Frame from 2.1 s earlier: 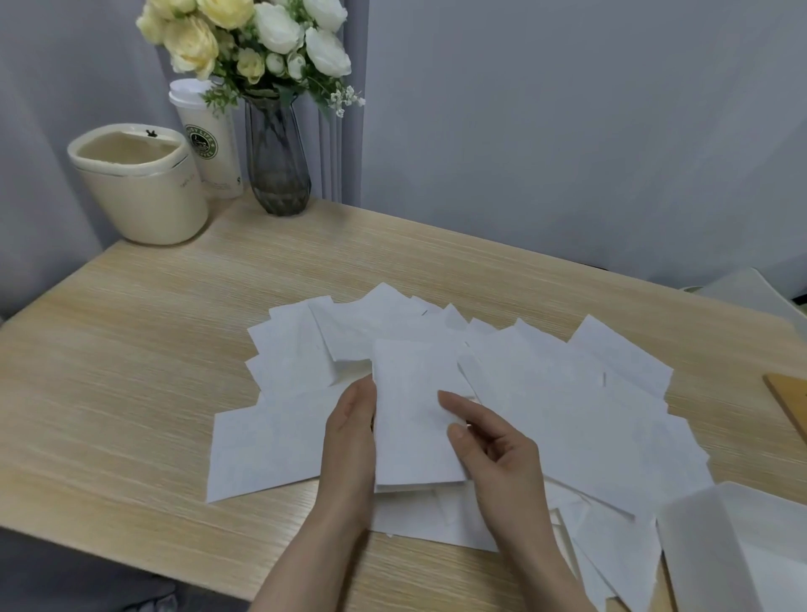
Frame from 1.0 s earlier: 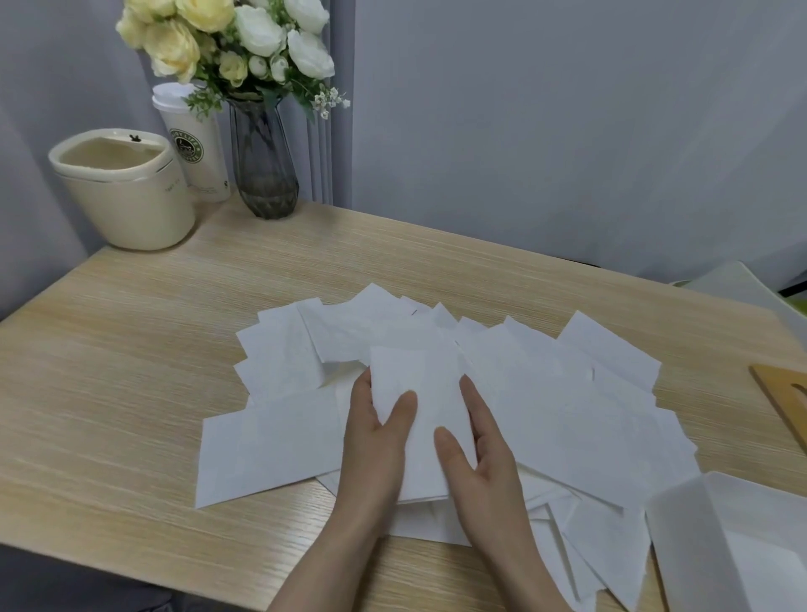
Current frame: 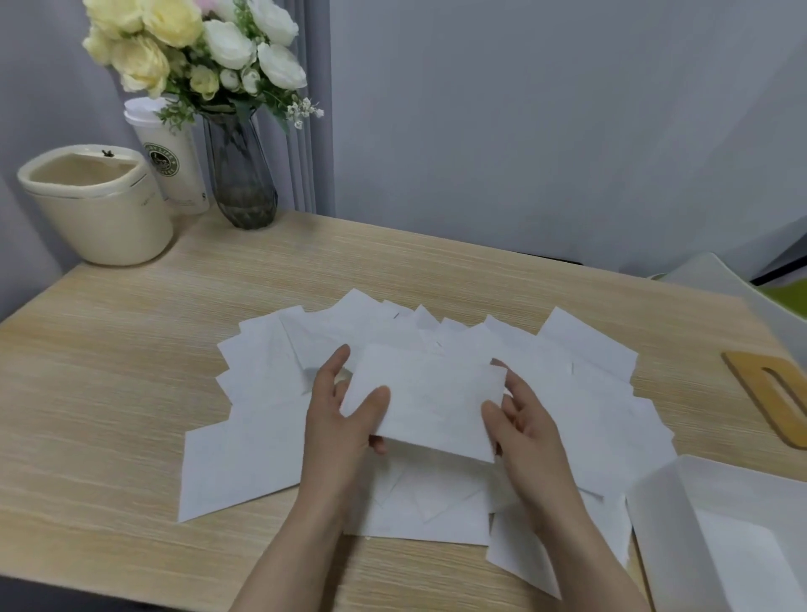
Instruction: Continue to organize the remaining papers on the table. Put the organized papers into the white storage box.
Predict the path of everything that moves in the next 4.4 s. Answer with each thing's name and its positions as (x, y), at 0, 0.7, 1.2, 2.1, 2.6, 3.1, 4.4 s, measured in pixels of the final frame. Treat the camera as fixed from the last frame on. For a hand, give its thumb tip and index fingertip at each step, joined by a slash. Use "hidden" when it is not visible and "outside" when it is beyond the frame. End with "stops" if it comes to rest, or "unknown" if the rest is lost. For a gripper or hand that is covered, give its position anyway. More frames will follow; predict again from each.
stack of white papers: (426, 400) (580, 433) (792, 534) (801, 573) (788, 583) (773, 577) (752, 563)
left hand: (383, 385)/(348, 341) (529, 432)/(526, 391) (736, 528)/(731, 472) (778, 568)/(746, 542) (776, 570)/(735, 557) (763, 574)/(697, 575) (506, 440)/(513, 424)
right hand: (483, 403)/(481, 357) (648, 448)/(649, 423) outside outside outside outside (538, 461)/(553, 398)

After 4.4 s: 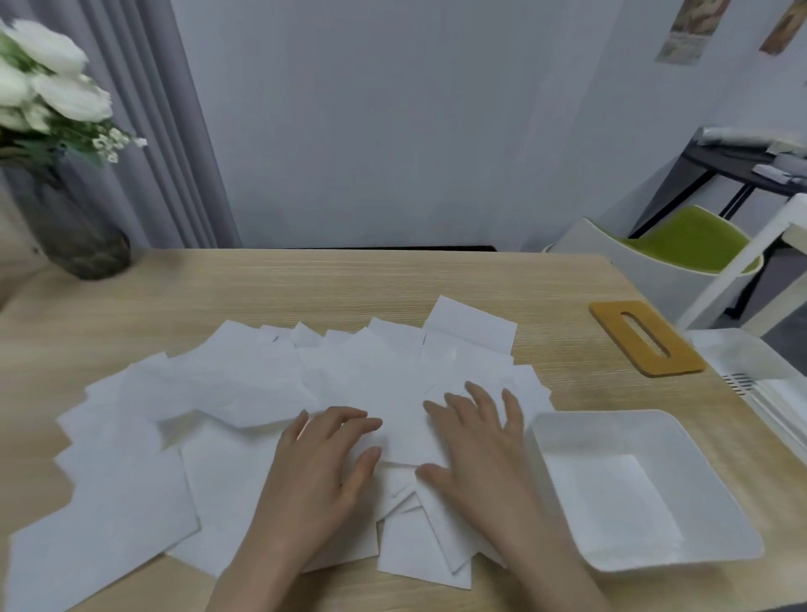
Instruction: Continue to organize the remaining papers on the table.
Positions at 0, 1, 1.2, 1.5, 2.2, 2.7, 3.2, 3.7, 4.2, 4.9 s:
white paper sheets: (397, 410) (377, 427) (370, 441) (337, 447) (255, 446) (273, 448) (278, 445) (289, 454) (276, 457) (280, 452)
white paper sheet: hidden hidden hidden (396, 390) (358, 392) (363, 373) (358, 392) (374, 415) (339, 428) (271, 452)
left hand: (373, 444)/(382, 425) (352, 416)/(352, 386) (335, 437)/(334, 396) (307, 439)/(305, 406) (218, 437)/(225, 416) (238, 444)/(246, 419) (242, 443)/(248, 417) (257, 452)/(256, 417) (246, 450)/(259, 426) (228, 431)/(260, 440)
right hand: (414, 455)/(422, 388) (396, 403)/(378, 403) (373, 415)/(359, 414) (349, 441)/(340, 429) (340, 388)/(367, 361) (377, 378)/(375, 405) (387, 377)/(383, 373) (402, 411)/(397, 408) (371, 419)/(357, 419) (316, 447)/(304, 435)

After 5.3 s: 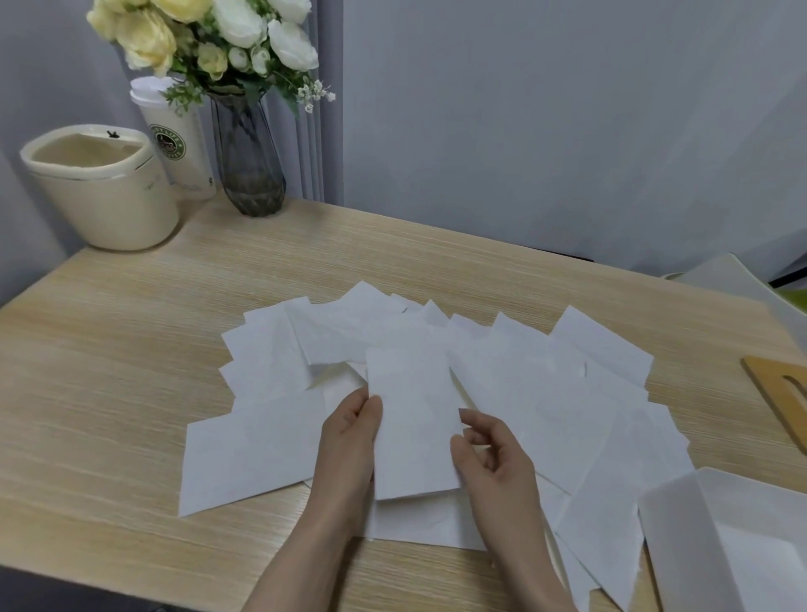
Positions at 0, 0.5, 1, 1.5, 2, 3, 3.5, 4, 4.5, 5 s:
white paper sheets: (412, 423) (409, 433) (403, 431) (404, 431) (428, 441) (451, 439) (454, 437) (462, 445) (469, 450) (466, 459)
white paper sheet: (412, 423) (409, 433) (404, 432) (404, 432) (429, 441) hidden hidden hidden hidden hidden
white paper sheet: (523, 410) (523, 410) (512, 395) (511, 393) (548, 429) (458, 438) (455, 437) hidden hidden hidden
left hand: (377, 396)/(401, 394) (380, 405)/(399, 389) (375, 409)/(391, 395) (377, 409)/(392, 397) (400, 417)/(418, 404) (418, 406)/(440, 417) (417, 407)/(439, 411) (425, 415)/(448, 405) (438, 416)/(453, 388) (438, 420)/(425, 373)
right hand: (454, 437)/(455, 415) (447, 437)/(439, 400) (488, 405)/(482, 397) (548, 388)/(536, 392) (563, 438)/(554, 434) (485, 444)/(473, 433) (482, 446)/(473, 429) (482, 447)/(505, 402) (494, 444)/(513, 396) (497, 450)/(498, 396)

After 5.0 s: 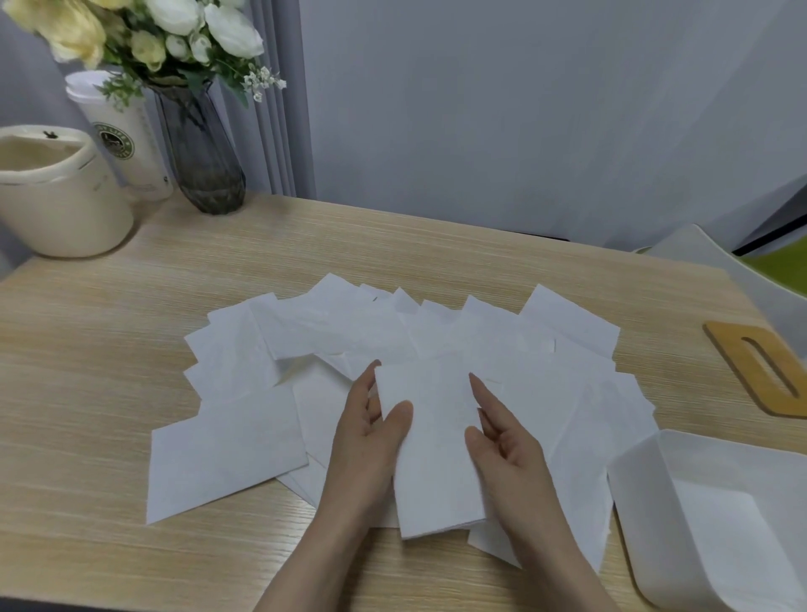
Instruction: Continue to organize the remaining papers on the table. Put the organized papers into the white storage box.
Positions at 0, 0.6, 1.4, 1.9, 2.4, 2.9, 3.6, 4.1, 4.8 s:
white paper sheets: (435, 442) (415, 403) (539, 418) (726, 482) (784, 541) (745, 544) (739, 548) (735, 541) (735, 541)
left hand: (406, 406)/(391, 360) (359, 385)/(340, 342) (492, 417)/(488, 368) (668, 471)/(671, 428) (749, 530)/(740, 489) (727, 510)/(713, 483) (716, 500)/(696, 486) (734, 515)/(715, 490) (505, 420)/(519, 401)
right hand: (466, 430)/(463, 377) (452, 438)/(467, 378) (605, 419)/(607, 393) (801, 491)/(805, 477) outside (797, 541)/(781, 531) outside/(772, 526) (795, 533)/(781, 505) (577, 442)/(572, 403)

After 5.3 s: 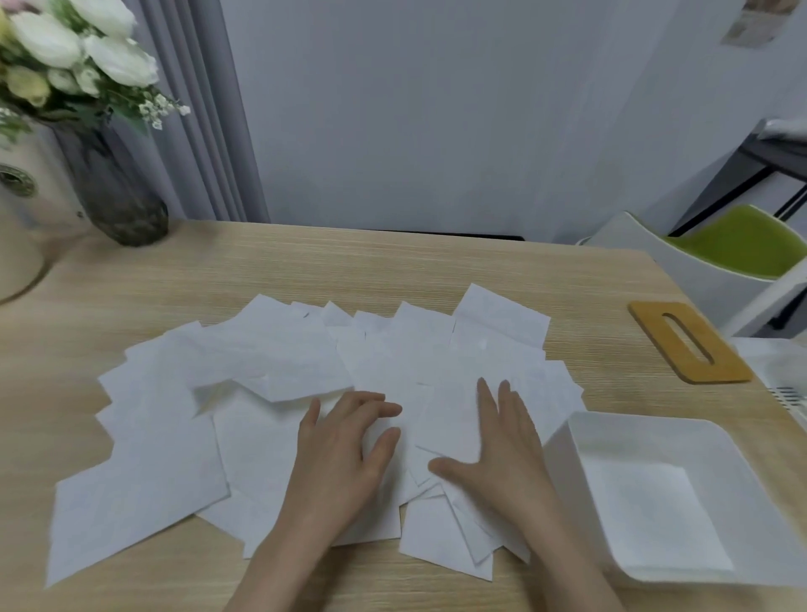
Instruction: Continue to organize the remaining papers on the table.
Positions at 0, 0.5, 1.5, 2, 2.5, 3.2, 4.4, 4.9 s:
white paper sheets: (456, 404) (478, 379) (393, 419) (340, 407) (232, 436) (217, 433) (271, 426) (290, 429)
white paper sheet: (290, 368) (290, 368) (290, 368) (290, 368) (290, 368) (295, 368) (357, 421) (386, 391)
left hand: (391, 421)/(402, 404) (390, 423)/(403, 408) (358, 435)/(370, 394) (309, 427)/(309, 391) (216, 431)/(213, 405) (196, 429)/(194, 408) (249, 428)/(252, 401) (259, 427)/(277, 405)
right hand: (431, 447)/(488, 367) (465, 432)/(462, 395) (404, 456)/(426, 402) (369, 434)/(380, 388) (319, 419)/(315, 376) (348, 404)/(333, 395) (384, 416)/(384, 389) (415, 384)/(408, 388)

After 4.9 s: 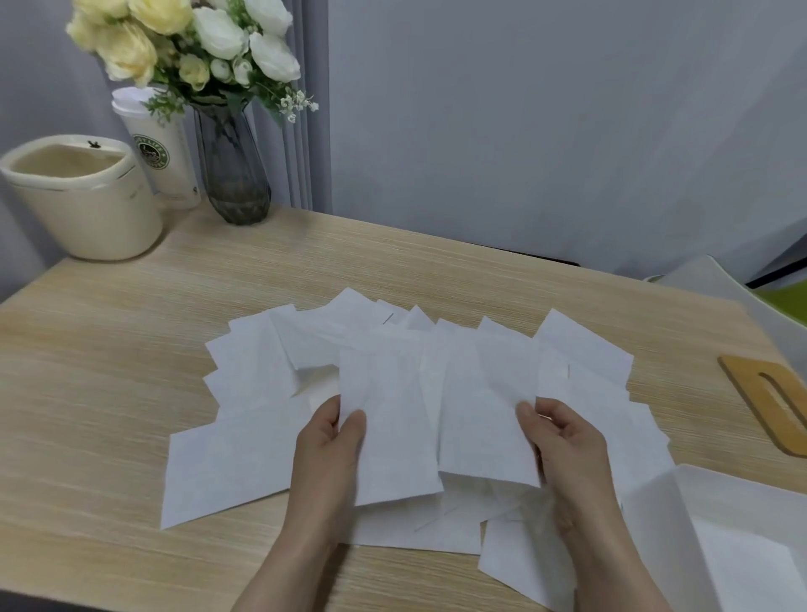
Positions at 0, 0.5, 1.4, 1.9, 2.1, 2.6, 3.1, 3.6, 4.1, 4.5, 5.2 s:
white paper sheets: (390, 427) (403, 425) (340, 433) (235, 429) (234, 430) (256, 428) (253, 434) (261, 436) (315, 444) (356, 446) (338, 446)
white paper sheet: (489, 406) (405, 416) hidden hidden hidden hidden hidden hidden hidden hidden hidden
white paper sheet: (309, 341) (309, 341) (309, 341) (309, 341) (301, 337) (341, 403) (350, 454) (349, 455) (423, 408) (358, 443) (338, 446)
left hand: (358, 418)/(379, 400) (351, 391)/(392, 400) (323, 424)/(322, 392) (215, 422)/(207, 397) (211, 422)/(203, 397) (235, 421)/(229, 395) (234, 427)/(230, 401) (240, 427)/(237, 400) (275, 423)/(298, 413) (296, 407)/(332, 401) (296, 407)/(324, 405)
right hand: (516, 405)/(507, 407) (430, 414)/(426, 418) (372, 418)/(368, 407) (310, 378)/(307, 354) (319, 373)/(309, 378) (373, 455)/(364, 470) (360, 458)/(388, 396) (368, 443)/(370, 416) (458, 390)/(446, 391) (393, 417)/(381, 418) (368, 410)/(380, 382)

